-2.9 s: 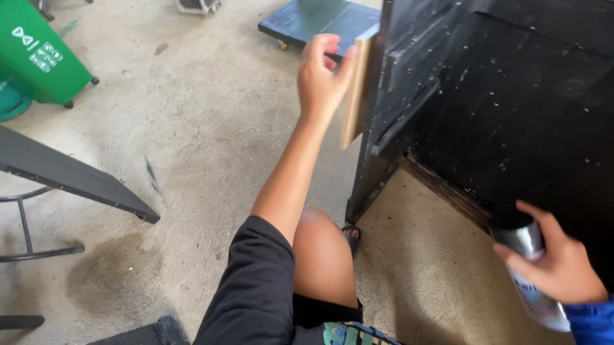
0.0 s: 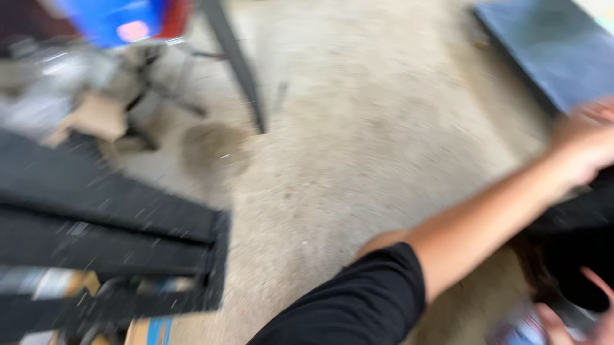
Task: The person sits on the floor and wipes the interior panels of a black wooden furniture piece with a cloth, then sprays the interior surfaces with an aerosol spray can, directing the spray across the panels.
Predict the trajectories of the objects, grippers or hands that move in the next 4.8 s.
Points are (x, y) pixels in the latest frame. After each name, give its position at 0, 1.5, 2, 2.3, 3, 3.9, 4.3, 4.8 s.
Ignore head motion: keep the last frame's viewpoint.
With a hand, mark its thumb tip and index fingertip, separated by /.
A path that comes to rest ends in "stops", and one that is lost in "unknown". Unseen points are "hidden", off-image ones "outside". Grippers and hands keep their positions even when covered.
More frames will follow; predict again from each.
white aerosol spray can: (537, 329) (526, 343) outside outside outside outside outside outside
black spray can cap: (581, 302) (553, 312) (565, 315) (572, 317) (582, 319) (584, 323) (585, 329) (593, 330)
left hand: outside outside (610, 137)/outside outside outside outside outside outside
right hand: (535, 308)/(584, 279) (519, 320)/(574, 292) (529, 320)/(586, 293) (535, 323)/(594, 295) (544, 325)/(605, 298) (545, 329)/(606, 302) (548, 334)/(609, 308) (557, 340)/outside

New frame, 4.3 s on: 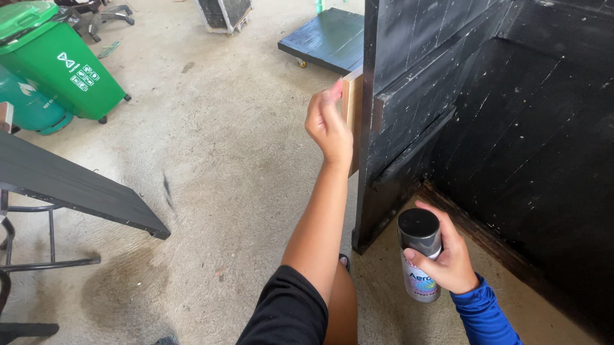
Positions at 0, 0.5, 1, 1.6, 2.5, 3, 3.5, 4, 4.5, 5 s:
white aerosol spray can: (421, 267) (426, 265) (472, 262) (475, 265) (452, 273) (438, 273) (465, 257) (482, 227) (517, 120) (523, 42)
black spray can cap: (419, 231) (424, 228) (506, 214) (529, 213) (430, 219) (411, 222) (410, 216) (427, 240) (423, 212) (421, 214)
left hand: (325, 93)/(340, 85) (322, 95)/(328, 88) (428, 160)/(405, 172) (449, 255)/(455, 250) (409, 219)/(424, 184) (427, 225)/(417, 212) (408, 201)/(417, 207) (427, 218)/(445, 239) (423, 195)/(439, 196) (430, 212)/(430, 205)
right hand: (407, 251)/(420, 207) (414, 250)/(429, 206) (499, 227)/(504, 192) (504, 244)/(532, 198) (426, 265)/(451, 212) (412, 273)/(414, 221) (457, 254)/(479, 197) (499, 212)/(549, 174) (504, 100)/(580, 42) (509, 22)/outside

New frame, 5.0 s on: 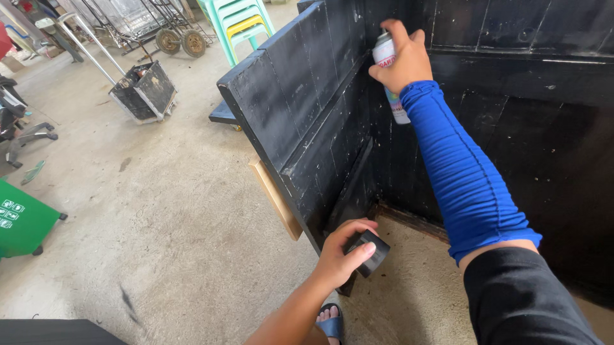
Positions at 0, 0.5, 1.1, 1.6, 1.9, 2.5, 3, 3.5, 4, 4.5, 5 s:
white aerosol spray can: (392, 79) (401, 62) (406, 73) (404, 66) (415, 63) (418, 72) (415, 73) (402, 99) (403, 99) (393, 105) (359, 144)
black spray can cap: (368, 252) (365, 254) (370, 254) (371, 255) (372, 256) (375, 260) (376, 260) (378, 260) (381, 262) (380, 261) (381, 266)
left hand: (373, 249)/(374, 239) (369, 250)/(369, 241) (374, 250)/(373, 240) (376, 253)/(373, 241) (378, 254)/(375, 242) (382, 259)/(378, 243) (383, 259)/(378, 243) (386, 261)/(381, 242) (390, 262)/(383, 243) (390, 264)/(383, 243) (394, 273)/(385, 248)
right hand: (376, 67)/(388, 19) (385, 54)/(406, 0) (389, 66)/(394, 21) (389, 57)/(397, 10) (400, 53)/(416, 3) (401, 67)/(404, 17) (393, 70)/(396, 23) (385, 90)/(389, 46) (385, 88)/(398, 44) (375, 96)/(394, 45) (344, 132)/(350, 85)

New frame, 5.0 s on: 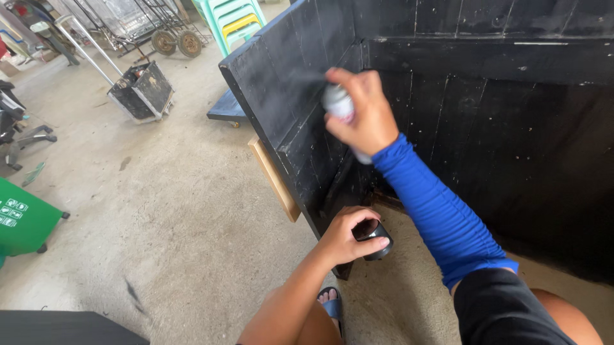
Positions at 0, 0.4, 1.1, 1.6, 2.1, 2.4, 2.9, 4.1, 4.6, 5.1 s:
white aerosol spray can: (349, 123) (350, 122) (344, 90) (365, 70) (368, 94) (397, 82) (347, 117) (355, 98) (317, 120) (352, 82)
left hand: (385, 244)/(376, 223) (386, 246)/(376, 224) (387, 249)/(378, 223) (387, 253)/(378, 229) (387, 254)/(379, 231) (387, 255)/(379, 232) (388, 255)/(380, 231) (385, 258)/(377, 234) stops
right hand: (335, 112)/(339, 67) (331, 114)/(336, 68) (332, 75)/(339, 25) (344, 55)/(358, 24) (354, 89)/(361, 51) (380, 69)/(404, 25) (339, 106)/(344, 63) (332, 88)/(345, 33) (304, 101)/(303, 50) (328, 70)/(338, 15)

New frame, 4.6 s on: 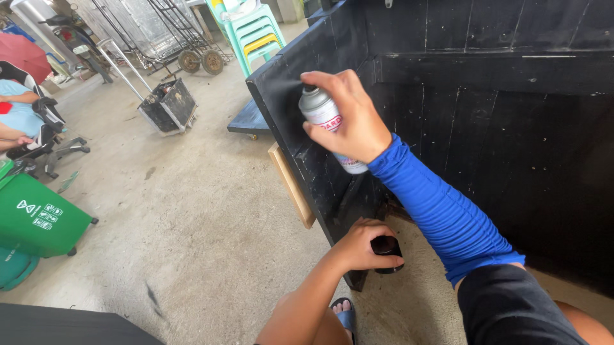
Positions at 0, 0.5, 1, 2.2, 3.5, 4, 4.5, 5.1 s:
white aerosol spray can: (334, 129) (366, 95) (360, 136) (357, 171) (389, 139) (401, 95) (368, 130) (390, 74)
black spray can cap: (386, 254) (386, 256) (384, 256) (386, 259) (390, 265) (386, 265) (388, 263) (394, 263)
left hand: (398, 265)/(390, 242) (398, 267)/(391, 241) (396, 266)/(388, 242) (399, 270)/(392, 246) (403, 279)/(395, 254) (399, 280)/(393, 253) (400, 277)/(394, 254) (405, 278)/(400, 255)
right hand: (321, 112)/(321, 67) (344, 84)/(353, 36) (338, 130)/(346, 80) (342, 160)/(345, 123) (372, 123)/(388, 83) (382, 81)/(398, 46) (355, 115)/(365, 81) (371, 62)/(384, 23)

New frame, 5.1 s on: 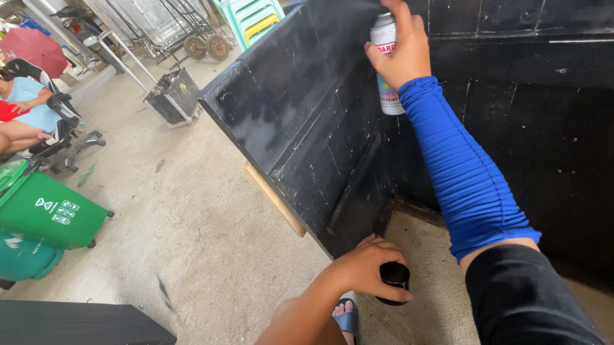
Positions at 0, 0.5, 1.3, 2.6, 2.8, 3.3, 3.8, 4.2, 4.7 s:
white aerosol spray can: (389, 65) (398, 69) (377, 134) (378, 193) (375, 186) (343, 216) (357, 203) (375, 190) (451, 226)
black spray can cap: (392, 283) (393, 282) (385, 287) (381, 287) (381, 291) (365, 290) (359, 293) (358, 296) (367, 295)
left hand: (403, 302)/(400, 272) (404, 304)/(402, 273) (396, 310)/(395, 272) (393, 308)/(388, 275) (393, 310)/(387, 277) (377, 311)/(372, 279) (371, 313)/(366, 281) (369, 316)/(364, 287) (378, 312)/(369, 284)
right hand: (365, 51)/(378, 3) (380, 49)/(396, 6) (356, 128)/(356, 87) (358, 178)/(365, 135) (353, 171)/(356, 131) (324, 205)/(315, 167) (334, 197)/(328, 156) (359, 175)/(363, 145) (455, 198)/(460, 170)

